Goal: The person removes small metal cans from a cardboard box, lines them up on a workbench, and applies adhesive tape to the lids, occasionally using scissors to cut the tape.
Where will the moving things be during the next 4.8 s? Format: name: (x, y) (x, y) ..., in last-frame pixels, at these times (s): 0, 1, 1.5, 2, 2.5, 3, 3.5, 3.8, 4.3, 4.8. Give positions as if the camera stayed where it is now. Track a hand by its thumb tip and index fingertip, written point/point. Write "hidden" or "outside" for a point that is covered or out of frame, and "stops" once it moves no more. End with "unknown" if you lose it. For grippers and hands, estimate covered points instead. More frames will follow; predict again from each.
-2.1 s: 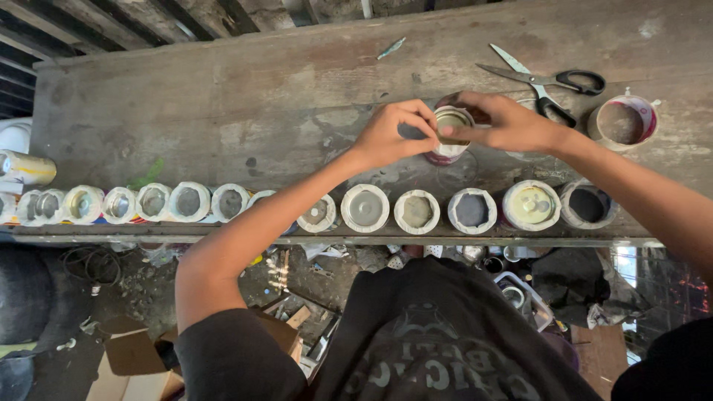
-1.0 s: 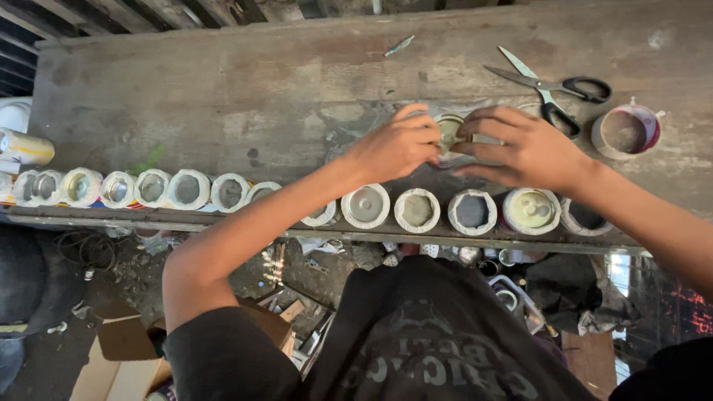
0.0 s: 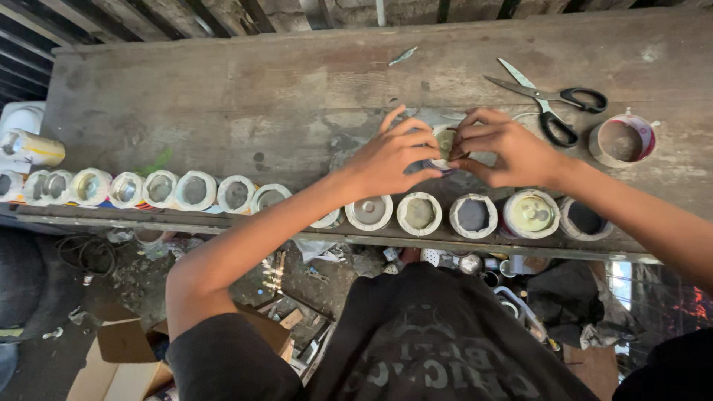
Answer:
left hand: (436, 178)/(434, 163) (431, 169)/(437, 162) (434, 169)/(430, 164) (430, 167)/(430, 163) (430, 164)/(426, 160) (443, 170)/(430, 169) (432, 168)/(431, 165) (439, 174)/(438, 169) stops
right hand: (463, 172)/(455, 163) (462, 172)/(453, 157) (454, 170)/(446, 160) (454, 169)/(446, 158) (459, 170)/(452, 155) (453, 168)/(446, 159) (454, 166)/(443, 153) (458, 160)/(445, 142) (476, 169)/(454, 160) (457, 173)/(449, 163)

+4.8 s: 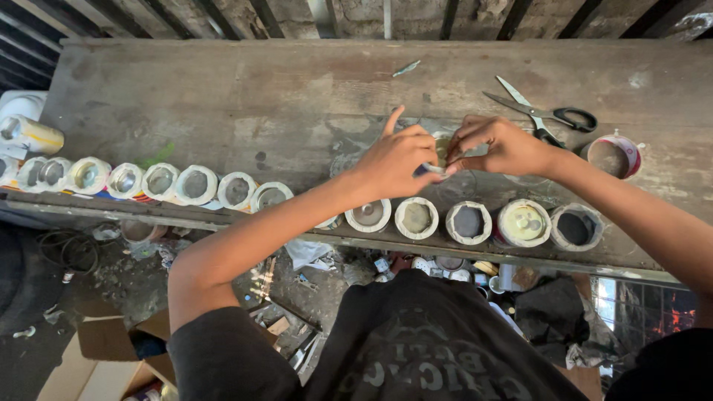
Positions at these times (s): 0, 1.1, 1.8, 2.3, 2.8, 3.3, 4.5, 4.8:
dark blue and red can: (441, 154) (443, 165) (445, 162) (463, 161) (452, 164) (430, 136) (92, 138) (98, 143)
left hand: (433, 178)/(431, 171) (448, 149)/(444, 132) (435, 147)/(431, 138) (463, 148)/(468, 136) (457, 143)/(457, 138) (430, 113)/(433, 104) (105, 156)/(72, 117) (105, 164)/(83, 130)
right hand: (456, 176)/(448, 166) (462, 158)/(450, 148) (470, 141)/(467, 137) (469, 146)/(475, 142) (470, 145)/(473, 142) (411, 169)/(423, 115) (108, 160)/(87, 131) (117, 162)/(97, 134)

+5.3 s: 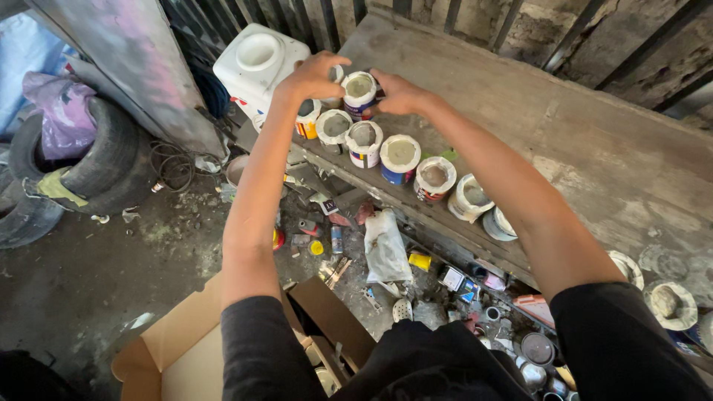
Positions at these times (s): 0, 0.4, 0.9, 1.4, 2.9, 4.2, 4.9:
left hand: (339, 96)/(348, 64) (326, 90)/(343, 72) (327, 95)/(339, 74) (317, 91)/(332, 64) (376, 392)/(355, 370) outside outside
right hand: (367, 116)/(361, 84) (371, 117)/(364, 86) (348, 108)/(360, 77) (339, 107)/(355, 75) outside/(405, 388) outside outside

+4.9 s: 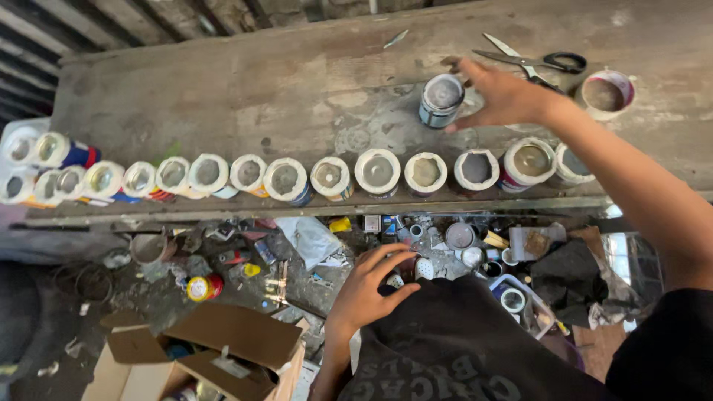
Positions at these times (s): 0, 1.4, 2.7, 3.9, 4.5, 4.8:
light blue can: (441, 100) (460, 113) (460, 113) (457, 107) stops
roll of masking tape: (605, 95) (522, 96) (508, 70) (498, 80) stops
left hand: (417, 288)/(412, 255) (515, 57)/(519, 54) (447, 66)/(447, 69) (436, 80)/(438, 83) (441, 80)/(445, 85) (450, 92)/(446, 79)
right hand: (456, 126)/(452, 64) (586, 97)/(569, 92) (504, 73)/(510, 67) (490, 106)/(513, 86) stops

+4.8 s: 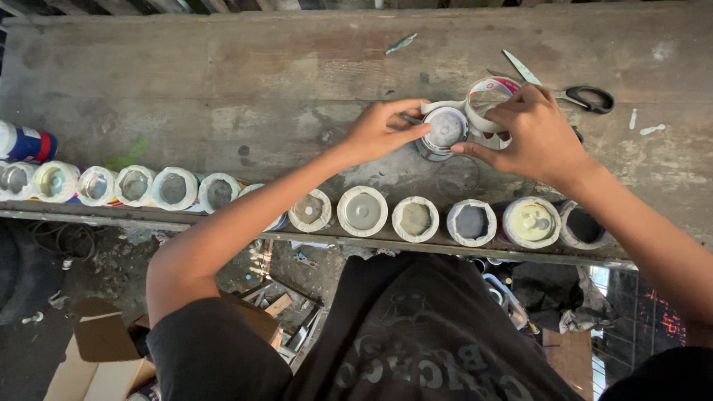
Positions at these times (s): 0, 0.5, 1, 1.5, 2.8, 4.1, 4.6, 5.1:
light blue can: (442, 131) (443, 133) (444, 129) (450, 122) (460, 115) (470, 112) (470, 93) (469, 90)
roll of masking tape: (494, 105) (495, 105) (499, 121) (482, 151) (498, 158) (512, 139) (487, 142) (487, 138)
left hand: (424, 128)/(424, 106) (447, 118)/(446, 82) (448, 113)/(439, 106) (443, 103)/(428, 97) (460, 98)/(444, 90) (477, 98)/(465, 86) (464, 74)/(454, 59) (453, 73)/(446, 58)
right hand: (461, 156)/(494, 127) (462, 157)/(491, 128) (488, 154)/(494, 149) (483, 184)/(478, 180) (505, 194)/(503, 181) (491, 158)/(498, 168) (475, 179)/(474, 170) (472, 165)/(474, 159)

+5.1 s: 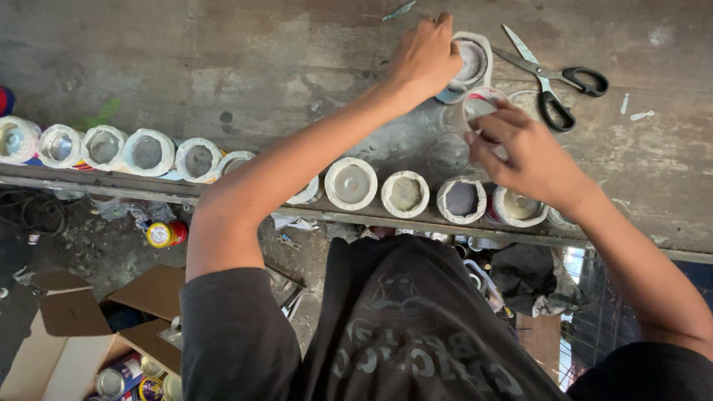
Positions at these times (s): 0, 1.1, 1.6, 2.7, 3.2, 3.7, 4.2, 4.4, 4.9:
roll of masking tape: (487, 113) (486, 115) (482, 120) (471, 120) (476, 122) (484, 125) (490, 126) stops
black-handled scissors: (545, 74) (545, 74) (545, 74) (555, 77) (555, 93) (546, 94) (555, 99) (557, 97) (621, 86)
left hand: (452, 46)/(445, 30) (472, 46)/(458, 30) (463, 101)/(494, 20) (490, 117)/(458, 127) (484, 125)/(469, 129) (486, 117)/(478, 114) (482, 115)/(483, 122) stops
right hand: (470, 140)/(472, 134) (490, 139)/(491, 140) (488, 142)/(489, 143) (583, 101)/(594, 86) (585, 105)/(606, 87) (573, 149)/(588, 91) (574, 142)/(587, 99) (595, 117)/(605, 83) (643, 118)/(653, 78)

